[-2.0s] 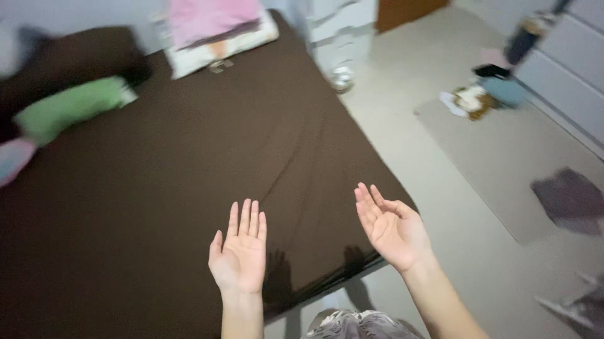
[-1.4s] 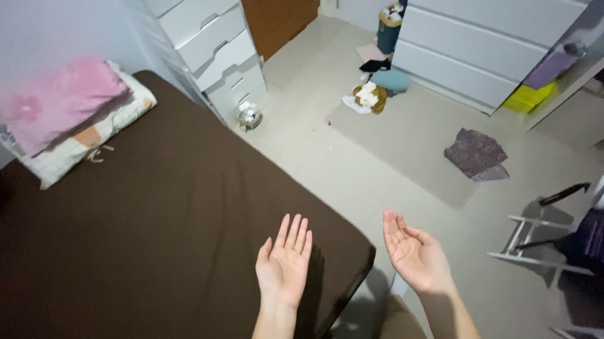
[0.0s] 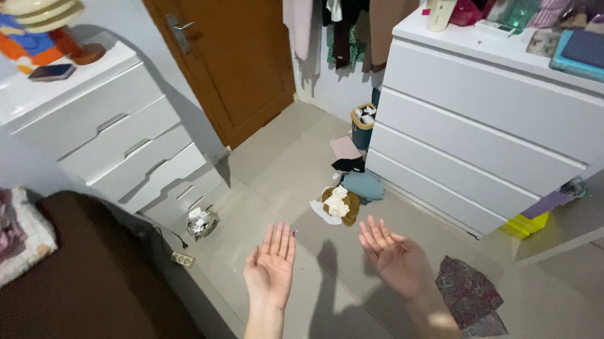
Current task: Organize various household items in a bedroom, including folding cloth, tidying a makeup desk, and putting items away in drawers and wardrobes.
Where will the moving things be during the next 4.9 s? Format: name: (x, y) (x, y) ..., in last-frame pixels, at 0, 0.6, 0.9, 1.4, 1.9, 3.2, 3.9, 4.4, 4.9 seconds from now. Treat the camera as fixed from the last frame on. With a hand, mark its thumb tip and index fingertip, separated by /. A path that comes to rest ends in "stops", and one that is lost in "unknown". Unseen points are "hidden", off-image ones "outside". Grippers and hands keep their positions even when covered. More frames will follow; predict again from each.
cream lidded tumbler: (440, 14) (440, 14) (440, 14) (440, 14) (441, 10) (234, 109) (83, 98) (8, 77) (7, 77)
left hand: (256, 247)/(273, 224) (315, 131)/(328, 122) (353, 79)/(368, 71) (395, 1)/outside (448, 8)/outside (259, 105)/(226, 98) (98, 96)/(61, 91) (21, 80)/outside (17, 84)/outside
right hand: (393, 236)/(378, 219) (423, 131)/(414, 123) (439, 73)/(432, 66) outside outside (252, 95)/(222, 74) (93, 96)/(74, 74) (5, 79)/outside outside

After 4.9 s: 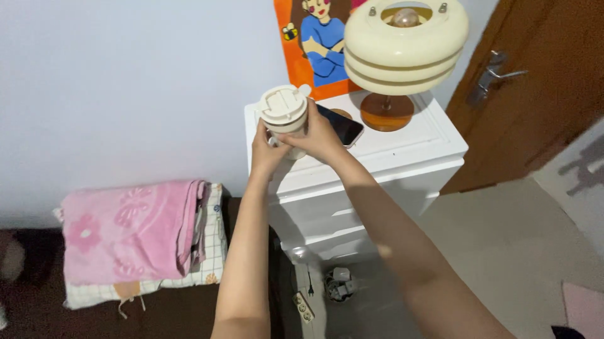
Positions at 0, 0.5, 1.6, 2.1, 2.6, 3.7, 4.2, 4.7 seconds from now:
left hand: (296, 141)/(273, 111) (301, 158)/(253, 128) outside outside outside outside unknown
right hand: (280, 138)/(299, 96) (298, 154)/(313, 116) outside outside outside outside outside outside

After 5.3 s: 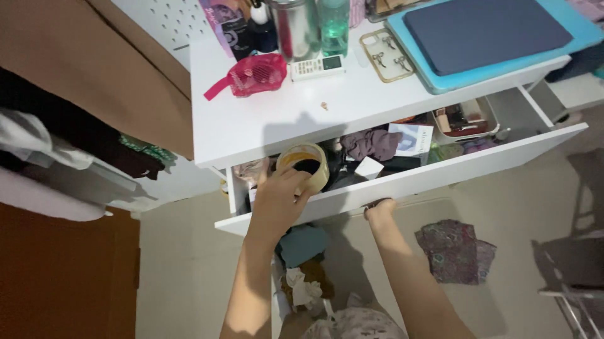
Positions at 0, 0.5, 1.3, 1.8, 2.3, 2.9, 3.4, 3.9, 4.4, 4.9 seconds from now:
roll of yellowish tape: (303, 168) (379, 154) (444, 146) (444, 146) (444, 146) hidden hidden hidden hidden hidden
wide white dresser drawer: (408, 182) (408, 193) (403, 190) (390, 179) (383, 159) (361, 171) (278, 241) stops
left hand: (309, 191)/(308, 177) (376, 176)/(376, 167) (389, 205)/(386, 138) (330, 195)/(311, 129) (326, 166)/(305, 125) (327, 155)/(310, 126) (308, 178)/(299, 143) (352, 254)/(355, 237) outside outside
right hand: (393, 189)/(383, 180) (454, 192)/(467, 188) (428, 187)/(440, 182) (438, 165)/(416, 154) (419, 141)/(412, 134) (426, 178)/(414, 168) (412, 304)/(405, 271) outside outside outside

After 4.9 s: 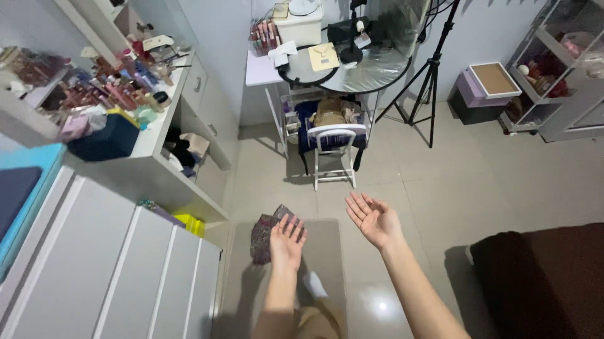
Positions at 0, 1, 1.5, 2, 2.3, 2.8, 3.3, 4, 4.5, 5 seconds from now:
white tissue: (282, 51) (282, 51) (282, 51) (285, 50) (284, 49) (297, 37) (299, 59) (310, 66) (319, 71) hidden
left hand: (278, 224)/(288, 214) (284, 83)/(287, 86) (272, 66)/(269, 70) (276, 60)/(274, 62) (272, 56)/(274, 53) (292, 36)/(290, 29) (303, 63)/(307, 65) (306, 47)/(311, 35) (312, 51)/(317, 58) (293, 66)/(273, 57)
right hand: (374, 200)/(363, 195) (339, 75)/(337, 75) (329, 55)/(325, 54) (299, 53)/(294, 55) (295, 54)/(292, 57) (311, 48)/(308, 55) (298, 59)/(302, 54) (312, 52)/(304, 52) (332, 66)/(330, 67) (342, 67)/(342, 66)

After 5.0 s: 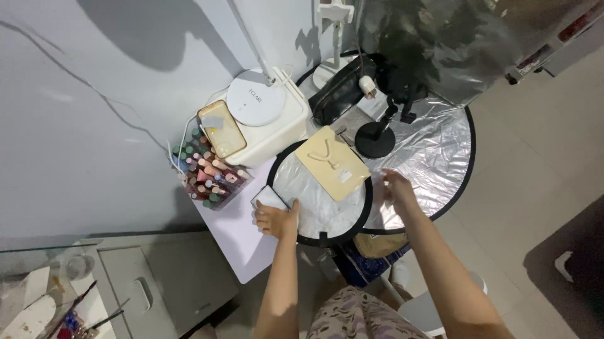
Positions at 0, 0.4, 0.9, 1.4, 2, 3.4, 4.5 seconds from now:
small black-framed LED light panel: (270, 201) (267, 199) (291, 178) (294, 172) (304, 165) (301, 180) hidden
small flat grey-blue box: (373, 105) (373, 105) (373, 105) (373, 105) (383, 95) (362, 193) outside
left hand: (299, 202)/(256, 202) (289, 202)/(245, 204) (312, 180)/(270, 178) (313, 175)/(275, 175) (336, 170)/(311, 160) (359, 189)/(359, 185) outside
right hand: (388, 177)/(382, 171) (393, 175)/(386, 166) (403, 161)/(397, 157) (403, 118)/(400, 119) (392, 99)/(389, 98) (375, 211)/(368, 210) outside

